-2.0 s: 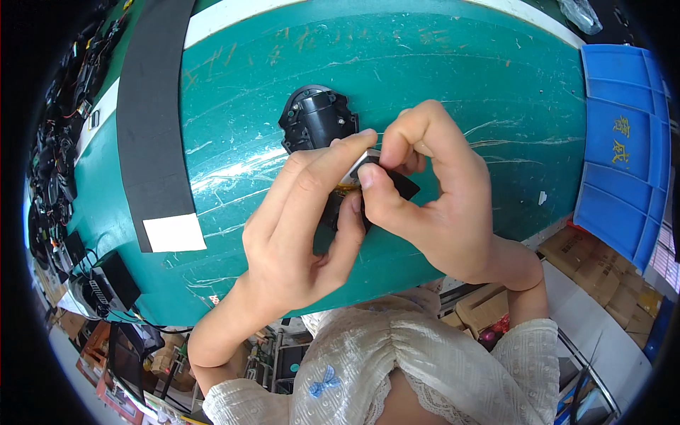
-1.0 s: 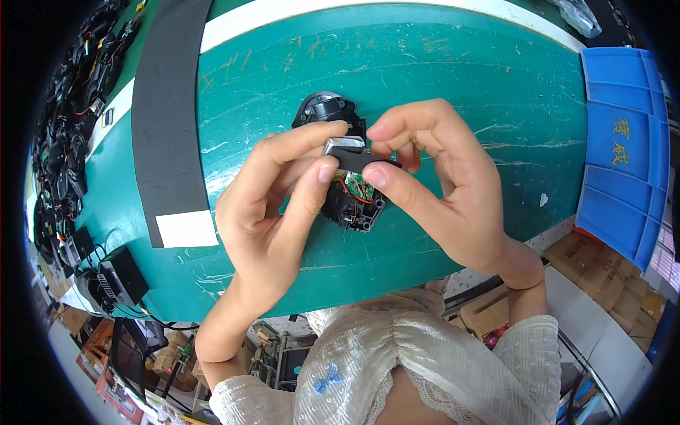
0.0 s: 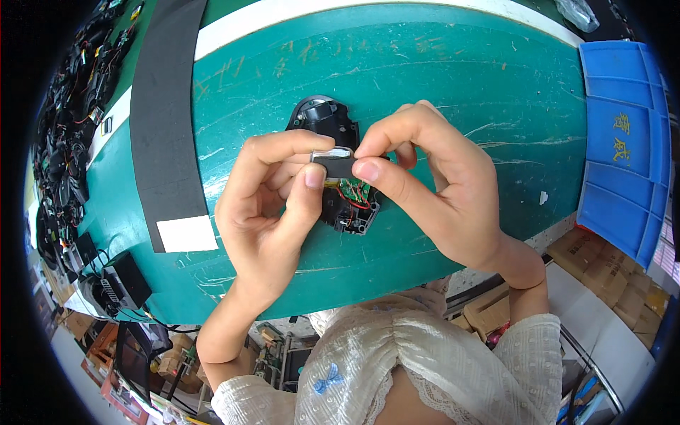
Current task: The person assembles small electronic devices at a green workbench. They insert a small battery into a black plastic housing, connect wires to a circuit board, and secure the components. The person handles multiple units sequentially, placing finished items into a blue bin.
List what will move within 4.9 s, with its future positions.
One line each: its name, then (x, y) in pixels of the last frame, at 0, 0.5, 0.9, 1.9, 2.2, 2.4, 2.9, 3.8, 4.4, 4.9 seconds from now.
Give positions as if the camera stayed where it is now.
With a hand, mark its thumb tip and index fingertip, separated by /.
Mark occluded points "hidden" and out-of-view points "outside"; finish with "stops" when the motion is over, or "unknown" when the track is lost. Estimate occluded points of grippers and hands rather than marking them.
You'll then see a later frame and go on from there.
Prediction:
small silver battery with yellow tape: (331, 157) (328, 159) (326, 158) (332, 154) (335, 157) (336, 158) (344, 152) (339, 143) (329, 149) (330, 144)
small black foam strip: (338, 167) (334, 168) (332, 168) (336, 164) (338, 167) (335, 168) (342, 166) (336, 164) (323, 168) (320, 162)
left hand: (316, 172)/(315, 138) (309, 173)/(308, 137) (306, 170)/(306, 135) (310, 169)/(317, 136) (309, 170)/(322, 141) (314, 167)/(332, 138) (346, 187)/(329, 138) (332, 182)/(325, 129) (320, 176)/(319, 130) (317, 168)/(323, 129)
right hand: (362, 173)/(364, 161) (361, 175)/(362, 161) (361, 173)/(359, 161) (361, 165)/(357, 142) (362, 167)/(357, 140) (357, 174)/(358, 148) (356, 174)/(368, 149) (365, 172)/(353, 160) (351, 177)/(341, 162) (347, 178)/(340, 157)

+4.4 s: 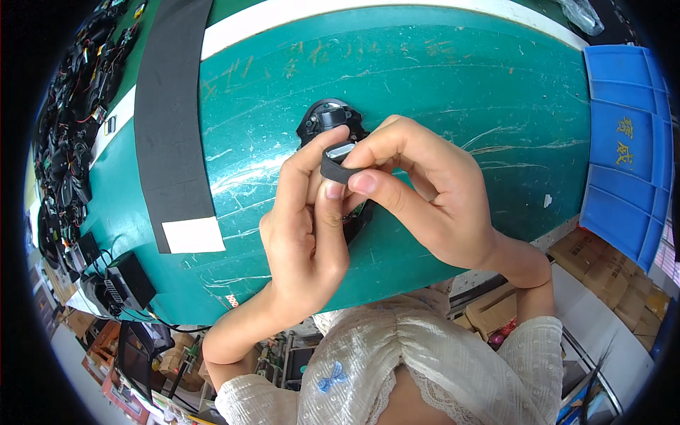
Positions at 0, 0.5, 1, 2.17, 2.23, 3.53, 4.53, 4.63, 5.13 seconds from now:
small silver battery with yellow tape: (341, 152) (342, 147) (346, 144) (345, 159) (343, 159) (342, 153) (348, 168) stops
small black foam strip: (335, 171) (332, 165) (335, 159) (335, 174) (334, 175) (339, 168) (348, 177) stops
left hand: (331, 178)/(330, 132) (328, 170)/(335, 132) (337, 176)/(338, 133) (339, 185)/(334, 141) (338, 183)/(333, 143) (335, 183)/(313, 134) (341, 183)/(328, 154) (340, 180)/(330, 153) (341, 179)/(334, 156)
right hand: (363, 180)/(353, 166) (359, 181)/(352, 160) (361, 174)/(359, 162) (361, 177)/(374, 168) (361, 177)/(373, 170) (369, 173)/(367, 130) (371, 173)/(368, 153) stops

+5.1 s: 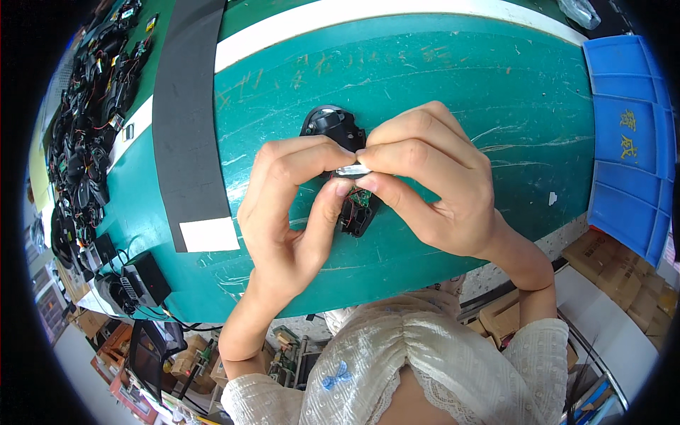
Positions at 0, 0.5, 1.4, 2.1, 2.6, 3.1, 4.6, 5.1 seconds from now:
black plastic housing with circuit board: (341, 140) (347, 160) (409, 175) (376, 126) (376, 146) (365, 147) (365, 157) (359, 149)
small silver battery with yellow tape: (353, 170) (424, 117) (465, 214) (443, 158) (422, 140) (405, 132) (396, 141) (382, 141)
small black foam strip: (352, 176) (420, 121) (472, 220) (451, 165) (429, 146) (411, 139) hidden hidden
left hand: (344, 180)/(337, 158) (357, 187)/(352, 125) (391, 168)/(415, 150) (349, 122)/(344, 85) (370, 165)/(342, 93) (374, 165)/(347, 96) (367, 208)/(352, 114) (354, 165)/(346, 117)
right hand: (370, 176)/(366, 157) (438, 130)/(423, 93) (459, 221)/(462, 203) (445, 177)/(454, 146) (425, 150)/(436, 119) (428, 143)/(426, 122) (406, 151)/(406, 128) (400, 156)/(399, 130)

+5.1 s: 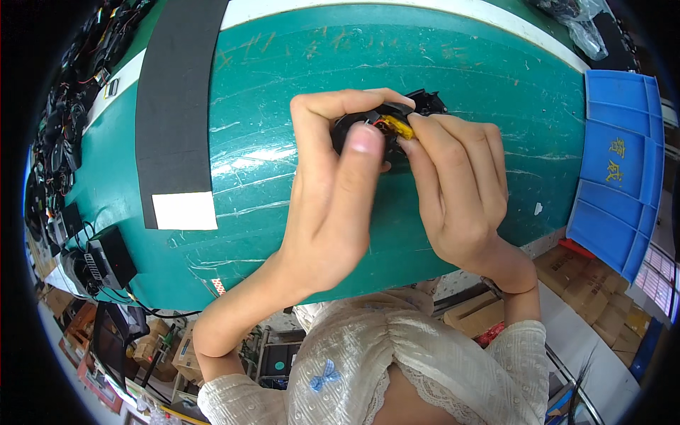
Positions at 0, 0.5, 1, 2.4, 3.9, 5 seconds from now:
black plastic housing with circuit board: (378, 130) (370, 126) (366, 132) (358, 120) (381, 140) (356, 132)
small silver battery with yellow tape: (397, 126) (396, 127) (402, 127) (374, 103) (376, 136) (349, 107)
small black foam strip: hidden hidden hidden (382, 110) (395, 140) hidden
left hand: (370, 145)/(368, 93) (378, 128)/(365, 93) (378, 125)/(369, 93) (371, 132)/(355, 82) (385, 156)/(350, 92) (325, 87)/(334, 84)
right hand: (410, 145)/(420, 117) (411, 139)/(419, 118) (409, 139)/(419, 111) (403, 120)/(394, 84) (391, 169)/(373, 108) (378, 173)/(369, 102)

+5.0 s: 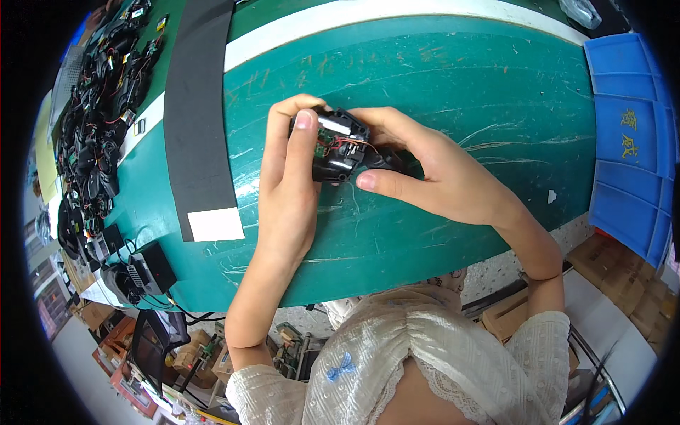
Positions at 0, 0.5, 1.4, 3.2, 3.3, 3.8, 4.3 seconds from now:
black plastic housing with circuit board: (343, 147) (345, 148) (364, 143) hidden hidden hidden hidden
small silver battery with yellow tape: (335, 126) (337, 123) (372, 118) hidden hidden hidden hidden
black plastic housing with wired battery: hidden hidden hidden hidden hidden (141, 98) (90, 138)
left hand: (309, 114)/(321, 108) (309, 110)/(328, 109) (346, 143)/(349, 98) (205, 171)/(182, 159) (166, 147)/(147, 143) (151, 87)/(137, 83) (74, 117)/(86, 111)
right hand: (364, 180)/(353, 118) (367, 184)/(371, 126) (375, 135)/(382, 98) unknown

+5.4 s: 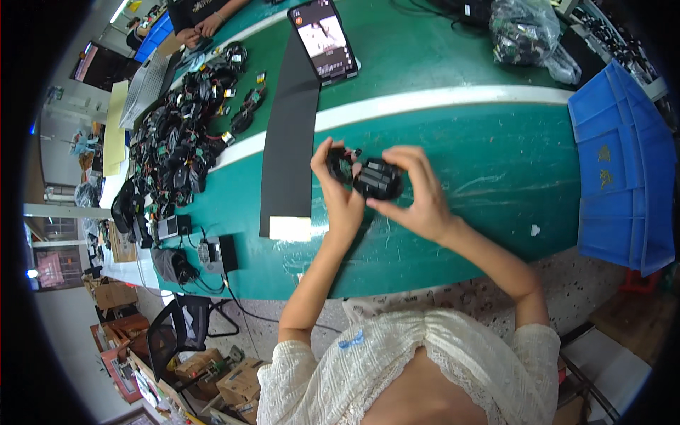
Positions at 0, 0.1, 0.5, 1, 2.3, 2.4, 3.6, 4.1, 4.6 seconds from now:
black plastic housing with wired battery: (363, 174) (360, 180) (346, 185) (336, 192) (379, 165) (380, 165) (378, 186) (381, 192) (385, 194)
left hand: (357, 168)/(331, 139) (358, 166)/(332, 143) (374, 165)/(350, 144) (379, 177)/(351, 145) (353, 172)/(351, 130) (355, 171)/(354, 128) (370, 191)/(388, 155) (372, 194)/(389, 160) (377, 200)/(391, 165)
right hand: (374, 202)/(389, 159) (370, 212)/(382, 165) (363, 245)/(360, 219) (380, 193)/(391, 158) (400, 153)/(399, 157) (401, 150)/(400, 157) (385, 218)/(387, 198) (400, 197)/(398, 187) (411, 179)/(401, 172)

